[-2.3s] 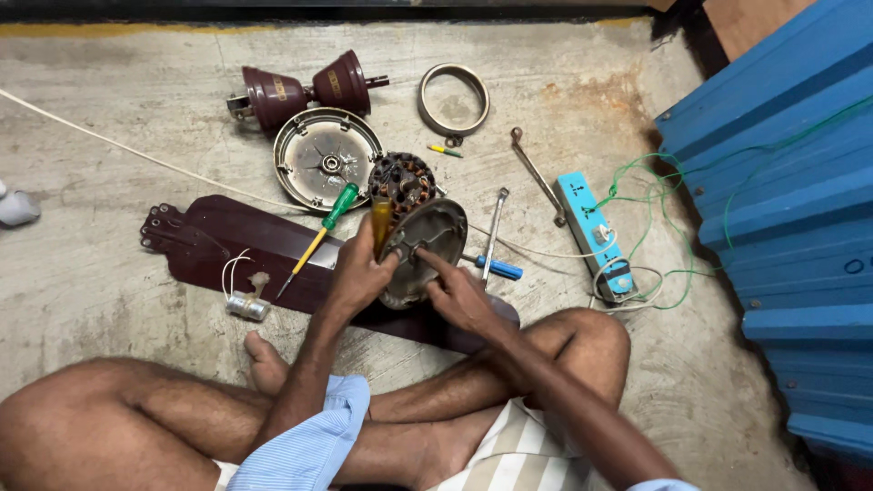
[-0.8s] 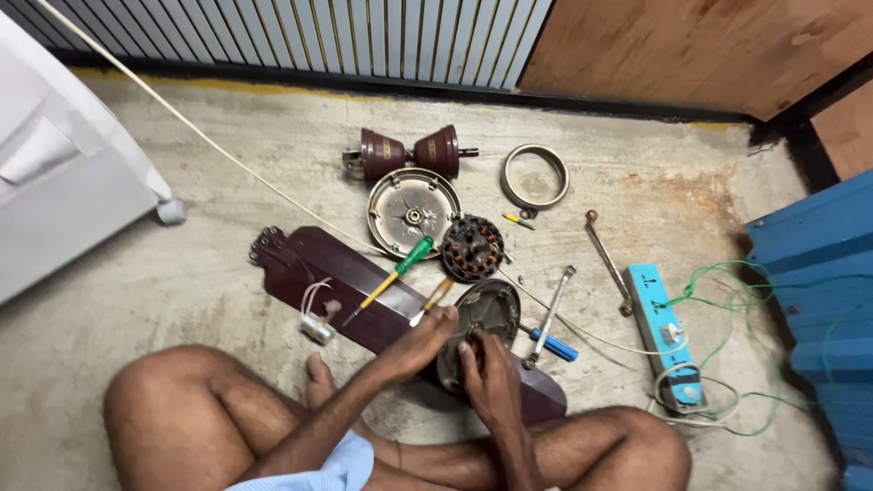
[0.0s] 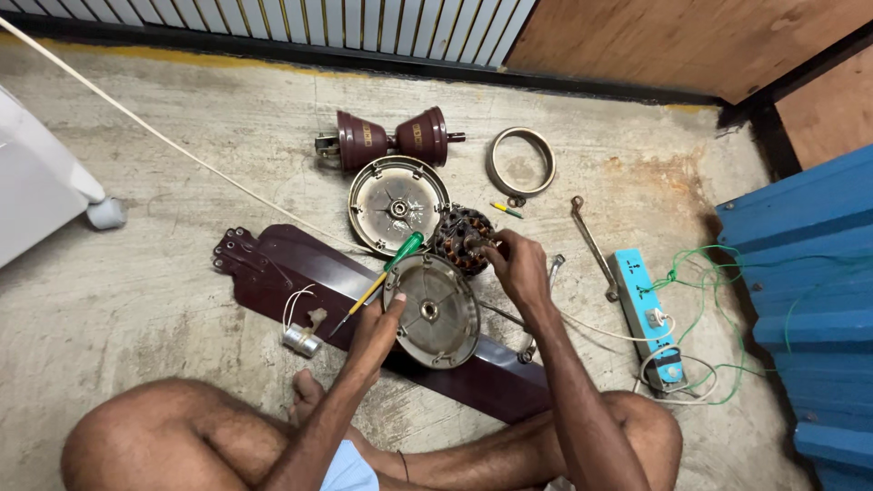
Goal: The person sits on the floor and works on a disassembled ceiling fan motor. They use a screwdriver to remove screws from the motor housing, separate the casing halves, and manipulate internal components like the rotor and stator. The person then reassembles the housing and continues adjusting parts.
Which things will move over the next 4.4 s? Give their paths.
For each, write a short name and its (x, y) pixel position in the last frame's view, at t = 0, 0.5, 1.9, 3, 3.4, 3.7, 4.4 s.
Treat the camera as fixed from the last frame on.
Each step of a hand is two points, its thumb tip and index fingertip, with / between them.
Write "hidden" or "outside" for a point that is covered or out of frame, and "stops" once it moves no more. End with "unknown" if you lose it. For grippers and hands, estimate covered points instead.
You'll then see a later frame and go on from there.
flat maroon motor cover: (431, 311) (437, 325) (494, 304) (562, 275) stops
deep motor housing with silver interior: (397, 206) (397, 206) (397, 206) (397, 198) (395, 189) (413, 235) (454, 313)
silver ring wrench: (543, 303) (543, 303) (543, 303) hidden hidden (534, 327) (537, 332)
left hand: (400, 299)/(407, 298) (411, 315)/(416, 321) (432, 294)/(432, 294) (372, 201)/(361, 201) (366, 174)/(358, 172) (373, 242)/(382, 220) (452, 320)/(453, 314)
right hand: (483, 250)/(489, 239) (514, 284)/(510, 279) (502, 330)/(509, 319) (536, 324)/(573, 309) (519, 331)/(533, 313) (535, 339)/(538, 315) (535, 353)/(535, 330)

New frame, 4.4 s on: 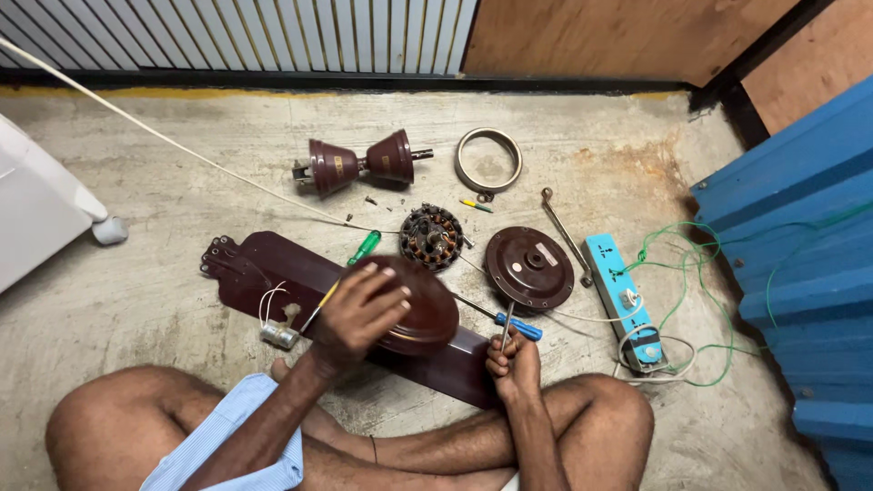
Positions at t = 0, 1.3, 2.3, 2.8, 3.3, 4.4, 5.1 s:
deep motor housing with silver interior: (401, 306) (406, 314) (408, 317) (408, 317) (408, 317) (409, 317) (417, 325)
amber-handled screwdriver: hidden hidden (339, 295) hidden hidden (430, 331) (419, 325)
silver ring wrench: (507, 329) (447, 348) (505, 292) (487, 276) (483, 283) (478, 303) (478, 303)
left hand: (401, 313)/(402, 307) (384, 315)/(370, 298) (352, 278)/(361, 314) (353, 319)/(360, 315) (340, 313)/(341, 308) (358, 297)/(338, 278) (398, 294)/(379, 286)
right hand: (507, 349)/(507, 327) (461, 373)/(463, 363) (519, 317)/(526, 307) (493, 324)/(488, 301) (485, 323)/(493, 317) (432, 342)/(435, 330) (417, 330)/(432, 328)

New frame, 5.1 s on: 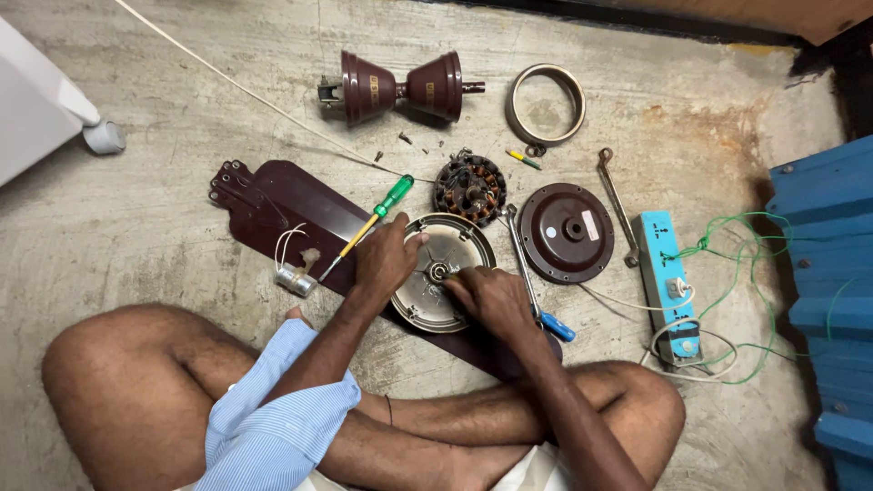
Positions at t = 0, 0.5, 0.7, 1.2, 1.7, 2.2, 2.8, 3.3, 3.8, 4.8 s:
amber-handled screwdriver: (450, 278) (462, 283) (448, 290) (471, 290) (460, 284) (471, 289) (468, 292) stops
left hand: (427, 240)/(406, 228) (420, 238)/(413, 233) (416, 240)/(413, 229) (420, 238)/(412, 227) (423, 239)/(418, 230) stops
right hand: (447, 284)/(462, 282) (473, 263)/(477, 274) (448, 297)/(453, 303) (475, 303)/(482, 285) (460, 297)/(464, 283) (469, 291)/(473, 279) (464, 297)/(458, 279) (464, 296)/(450, 294) (467, 299)/(470, 286) (463, 297)/(469, 286)

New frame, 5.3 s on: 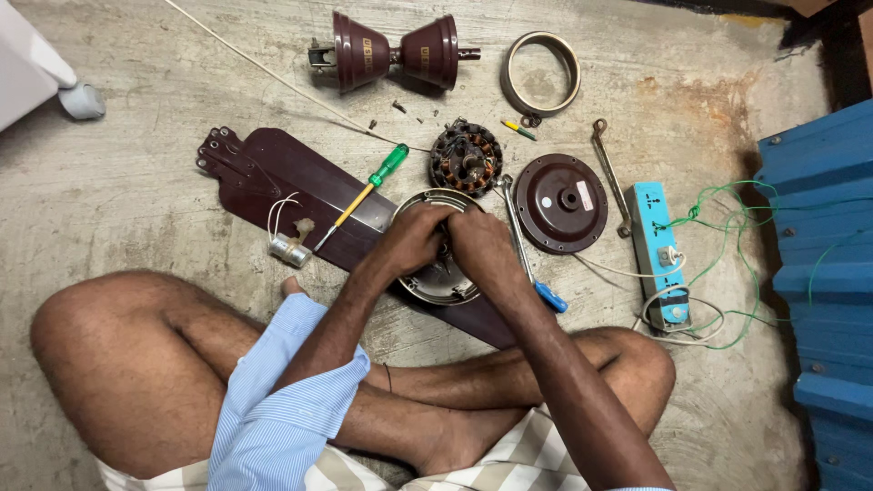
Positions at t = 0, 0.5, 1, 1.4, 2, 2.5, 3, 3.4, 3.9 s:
amber-handled screwdriver: (464, 240) (465, 226) (450, 206) (454, 211) (460, 219) (458, 216) (460, 215) (455, 198) (404, 192)
silver ring wrench: (518, 235) (518, 235) (541, 238) (568, 239) (533, 238) (556, 226) (559, 221) (559, 263) (518, 238)
left hand: (436, 233)/(457, 217) (448, 231)/(461, 223) (444, 226)/(451, 201) (448, 229)/(454, 205) (444, 228)/(458, 212) (440, 227)/(456, 208) (440, 228)/(456, 204) (448, 218)/(451, 192) (387, 207)/(384, 194)
right hand: (462, 230)/(460, 229) (500, 211)/(500, 197) (531, 258)/(537, 256) (556, 263)/(545, 267) (521, 272)/(525, 254) (534, 273)/(546, 245) (526, 276)/(537, 248) (545, 285)/(555, 263) (519, 272)/(523, 246)

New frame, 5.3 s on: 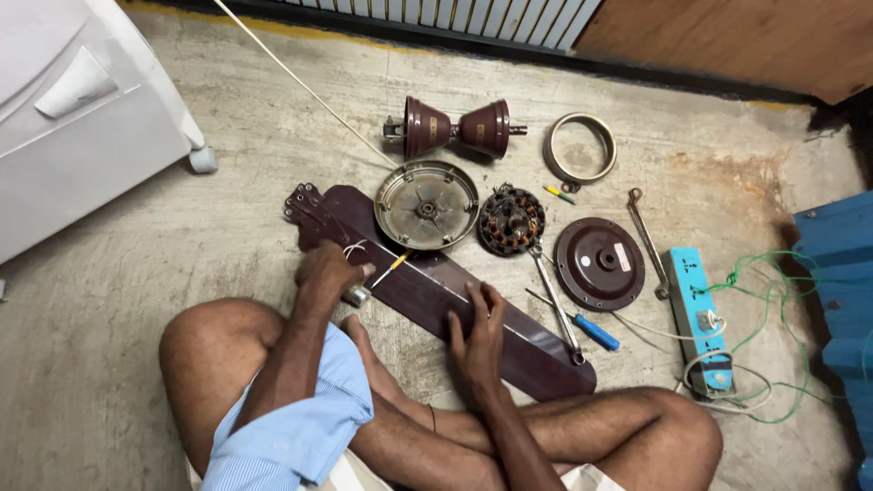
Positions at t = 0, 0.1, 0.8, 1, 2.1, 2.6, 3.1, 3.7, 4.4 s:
deep motor housing with silver interior: (427, 206) (427, 206) (427, 206) (432, 202) (333, 193) stops
green and yellow screwdriver: (397, 263) (397, 263) (397, 263) (397, 263) (397, 263) (419, 232) (464, 264) (481, 249) (481, 249)
silver capacitor with white leads: (355, 293) (361, 293) (526, 291) (545, 284) (425, 214) (414, 201) stops
copper-wound stator: (510, 221) (510, 221) (510, 221) (510, 221) (510, 221) (510, 221) (510, 221) (522, 244) (528, 272)
left hand: (367, 268)/(333, 258) (365, 271)/(345, 264) (461, 269)/(448, 242) (447, 257)/(441, 228) (309, 241)/(321, 226) (376, 229)/(388, 217) (413, 256)/(431, 232) (443, 254)/(461, 226) (482, 290)/(487, 256)
right hand: (452, 311)/(470, 282) (449, 321)/(466, 296) (506, 296)/(517, 283) (533, 290)/(544, 277) (419, 228)/(421, 214) (413, 240)/(431, 230) (457, 281)/(459, 270) (556, 244)/(559, 237) (571, 292)/(572, 286)

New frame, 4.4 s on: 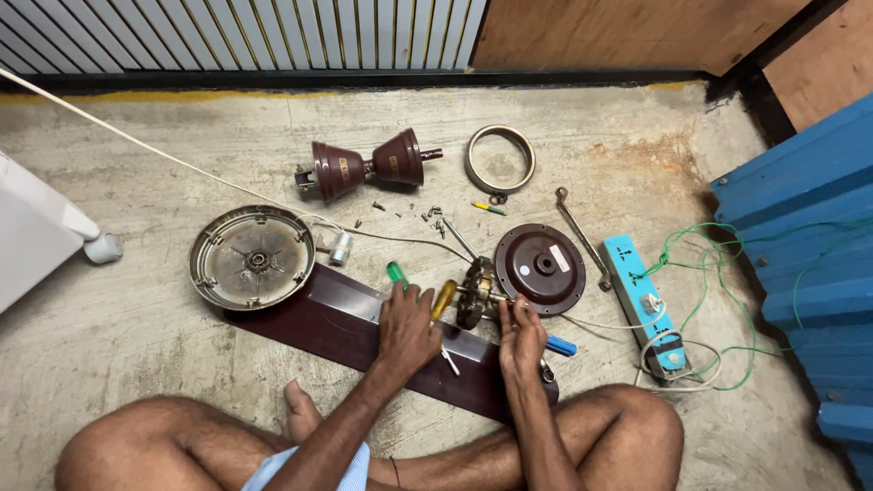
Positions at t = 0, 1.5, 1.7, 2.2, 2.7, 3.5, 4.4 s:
copper-wound stator: (476, 292) (427, 275) stops
large metal rotor ring: (499, 160) (499, 160) (499, 160) (499, 160) (497, 162) (507, 186) (507, 186)
small yellow and green sleeves: (488, 207) (488, 207) (497, 212) (477, 217) (462, 231) stops
small dark washer: (496, 199) (496, 199) (496, 199) (488, 199) (467, 219) stops
left hand: (430, 322)/(428, 286) (384, 313)/(406, 268) (364, 329)/(361, 274) (369, 332)/(367, 287) (371, 334)/(373, 305) (369, 319)/(359, 257) (386, 331)/(343, 255)
right hand: (522, 303)/(521, 296) (485, 263)/(481, 259) (515, 207)/(519, 205) (482, 215)/(485, 202) (487, 194)/(487, 184) (528, 291)/(536, 272) (490, 325)/(525, 281)

